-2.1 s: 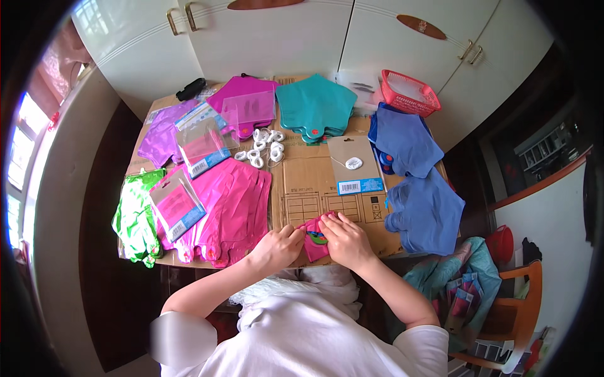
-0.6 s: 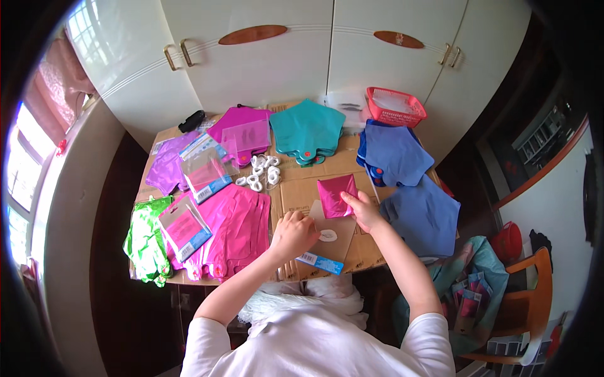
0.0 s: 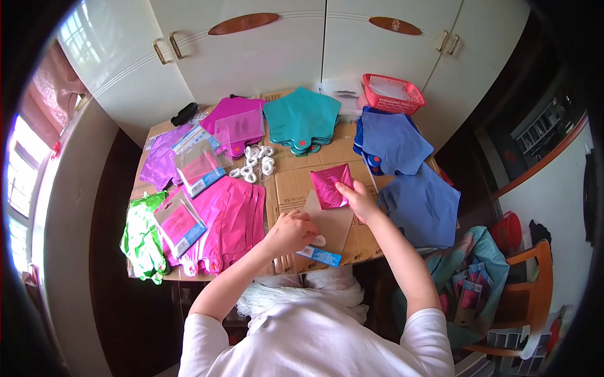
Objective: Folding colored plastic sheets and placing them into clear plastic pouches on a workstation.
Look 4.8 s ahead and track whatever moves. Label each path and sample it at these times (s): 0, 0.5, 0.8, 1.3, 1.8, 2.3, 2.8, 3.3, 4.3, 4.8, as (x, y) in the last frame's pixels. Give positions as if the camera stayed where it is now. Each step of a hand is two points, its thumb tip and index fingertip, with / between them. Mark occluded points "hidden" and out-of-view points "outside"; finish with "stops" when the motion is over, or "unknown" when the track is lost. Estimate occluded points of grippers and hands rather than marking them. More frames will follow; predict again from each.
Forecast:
folded pink foil balloon: (331, 187) (318, 226) (321, 238) (320, 240) (319, 237) stops
left hand: (313, 236)/(314, 234) (299, 256)/(301, 247) (300, 255)/(300, 247) (312, 278)/(315, 261) (320, 287)/(325, 259) (320, 288)/(328, 260) unknown
right hand: (338, 182)/(332, 184) (320, 223)/(316, 223) (321, 237)/(320, 238) (322, 240)/(326, 236) (325, 239)/(334, 229) (309, 235)/(296, 212) (323, 221)/(312, 216) (324, 228)/(315, 219) (332, 238)/(323, 228) (326, 239)/(322, 214)

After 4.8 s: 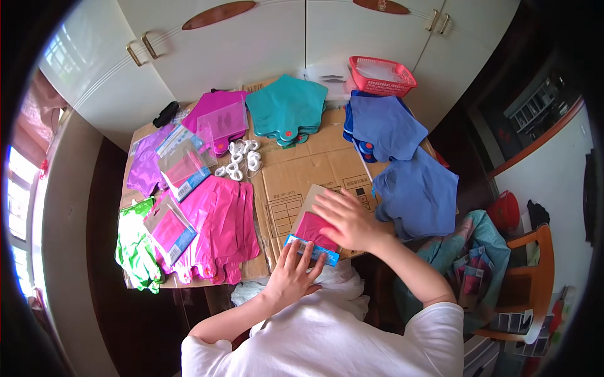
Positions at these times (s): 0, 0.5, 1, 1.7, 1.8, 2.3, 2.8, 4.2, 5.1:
folded pink foil balloon: (315, 231) (315, 231) (317, 232) (312, 250) (308, 256) (235, 267) hidden hidden (277, 228)
backing card with blue barcode strip: (320, 224) (320, 224) (323, 225) (315, 244) (312, 248) (246, 256) (191, 241) (202, 211) (280, 221)
clear plastic pouch: (329, 81) (329, 81) (329, 81) (329, 81) (329, 81) (329, 81) (329, 81) (304, 127) (300, 169)
left hand: (319, 288)/(327, 255) (318, 280)/(326, 255) (312, 264)/(322, 251) (310, 279)/(313, 269) (306, 282)/(311, 274) (225, 279)/(217, 272) (182, 272)/(171, 268) (188, 248)/(180, 245) (276, 254)/(281, 245)
right hand: (322, 234)/(315, 208) (335, 224)/(324, 211) (326, 231)/(320, 223) (273, 199)/(266, 195) (245, 186)/(238, 183) (237, 120)/(223, 116) (342, 90)/(337, 81) (301, 148)/(303, 149) (292, 191)/(295, 193)

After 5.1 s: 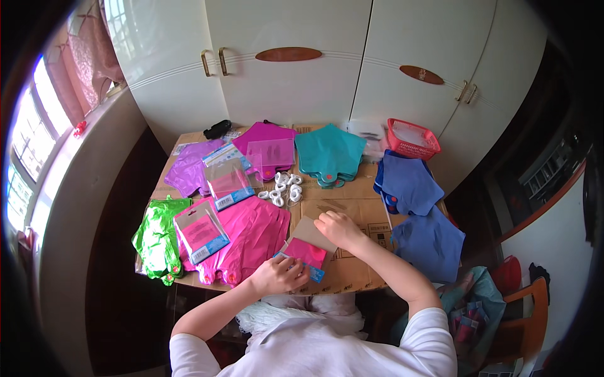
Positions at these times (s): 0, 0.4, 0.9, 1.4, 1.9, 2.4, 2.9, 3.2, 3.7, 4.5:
folded pink foil balloon: (306, 253) (308, 247) (311, 250) (319, 248) (315, 243) (315, 236) (317, 228) (323, 229) (328, 223) (322, 231)
backing card with blue barcode strip: (309, 248) (312, 242) (317, 240) (321, 242) (318, 238) (322, 231) (326, 225) (325, 225) (330, 214) (324, 218)
clear plastic pouch: (330, 209) (322, 216) (310, 232) (305, 239) (311, 253) (317, 242) (321, 236) (324, 226) (331, 205) (325, 209)
left hand: (299, 276)/(306, 268) (303, 269)/(311, 262) (309, 268)/(316, 261) (311, 269)/(318, 262) (310, 267)/(318, 261) (314, 261)/(321, 254) (317, 252)/(323, 248) (315, 252)/(324, 247) (317, 257)/(327, 247) (297, 244)/(299, 244)
right hand: (322, 226)/(324, 228) (318, 231)/(318, 232) (303, 240)/(296, 240) (297, 233)/(292, 229) (318, 242)/(318, 220) (323, 234)/(322, 229) (322, 228)/(321, 224) (345, 248)/(338, 239) (340, 246)/(337, 243) (341, 249)/(340, 245)

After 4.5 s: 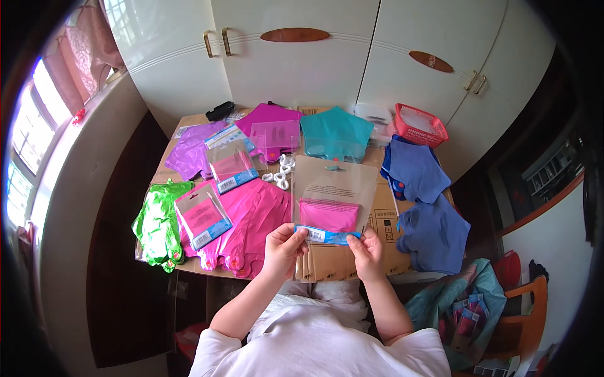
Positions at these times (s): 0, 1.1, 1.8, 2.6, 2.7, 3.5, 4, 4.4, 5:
folded pink foil balloon: (328, 216) (326, 214) (306, 245) (303, 250) (302, 252) (285, 255) (273, 252) (287, 246) (343, 224)
backing card with blue barcode strip: (331, 203) (328, 201) (313, 235) (310, 240) (310, 241) (295, 246) (286, 244) (299, 238) (349, 219)
clear plastic pouch: (332, 193) (328, 199) (313, 235) (309, 241) (309, 242) (292, 246) (284, 245) (296, 240) (347, 220)
left hand: (302, 229)/(304, 229) (303, 242)/(303, 235) (289, 265)/(293, 259) (284, 269)/(289, 265) (284, 270)/(289, 266) (275, 273)/(280, 271) (266, 272)/(270, 268) (276, 269)/(280, 263) (310, 264)/(309, 237)
right hand: (349, 235)/(347, 231) (342, 238)/(343, 237) (350, 225)/(346, 219) (345, 228)/(351, 222) (344, 225)/(349, 222) (329, 220)/(330, 218) (321, 227)/(315, 216) (330, 217)/(331, 209) (365, 198)/(369, 204)

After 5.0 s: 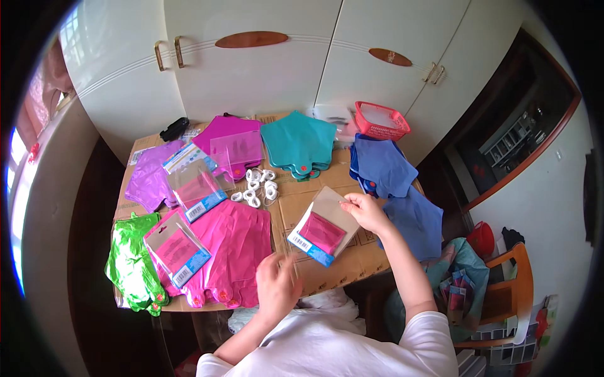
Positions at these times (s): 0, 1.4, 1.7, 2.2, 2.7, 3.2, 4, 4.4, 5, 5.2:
folded pink foil balloon: (322, 233) (315, 232) (315, 231) (315, 231) (314, 228) (314, 229) (304, 232) stops
backing card with blue barcode strip: (326, 226) (318, 226) (319, 226) (319, 226) (319, 224) (316, 225) (311, 227) stops
clear plastic pouch: (324, 228) (318, 228) (318, 227) (318, 227) (318, 225) (315, 226) (311, 228) stops
thin white straw: (362, 188) (362, 188) (362, 188) (362, 186) hidden hidden (286, 240) (291, 233) stops
left hand: (297, 279)/(293, 254) (323, 280)/(324, 260) (324, 280)/(325, 260) (322, 276)/(323, 257) (288, 264)/(295, 247) (274, 288)/(278, 279) (278, 264)/(278, 255) (274, 260)/(282, 248) (277, 259)/(276, 254) (277, 262)/(277, 256)
right hand: (339, 203)/(343, 208) (328, 223)/(333, 223) (302, 222)/(299, 204) (359, 200)/(365, 194) (320, 251)/(323, 246) (309, 254)/(312, 241) (308, 256)/(310, 236) (306, 259)/(312, 221) unknown

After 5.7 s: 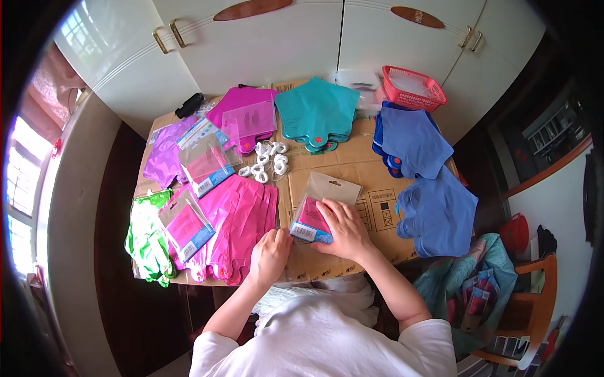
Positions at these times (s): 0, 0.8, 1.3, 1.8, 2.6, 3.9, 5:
folded pink foil balloon: (315, 214) (316, 215) (314, 215) (316, 214) (315, 215) (316, 231) (315, 230)
backing card with blue barcode strip: (325, 209) (323, 210) (321, 209) (321, 207) (320, 210) (315, 224) (316, 222)
clear plastic pouch: (324, 210) (323, 211) (321, 210) (320, 208) (319, 211) (313, 224) (314, 222)
thin white straw: (298, 209) (300, 205) (297, 203) (299, 201) (297, 203) (289, 227) (290, 224)
left hand: (288, 241)/(286, 232) (289, 233)/(286, 228) (330, 262)/(332, 255) (331, 259)/(330, 254) (332, 265)/(330, 261) (287, 274)/(298, 268) (297, 253)/(285, 252)
right hand: (315, 245)/(321, 202) (319, 233)/(320, 208) (318, 236)/(318, 207) (318, 235)/(318, 206) (318, 238)/(315, 209) (332, 271)/(333, 259) (325, 255)/(328, 229)

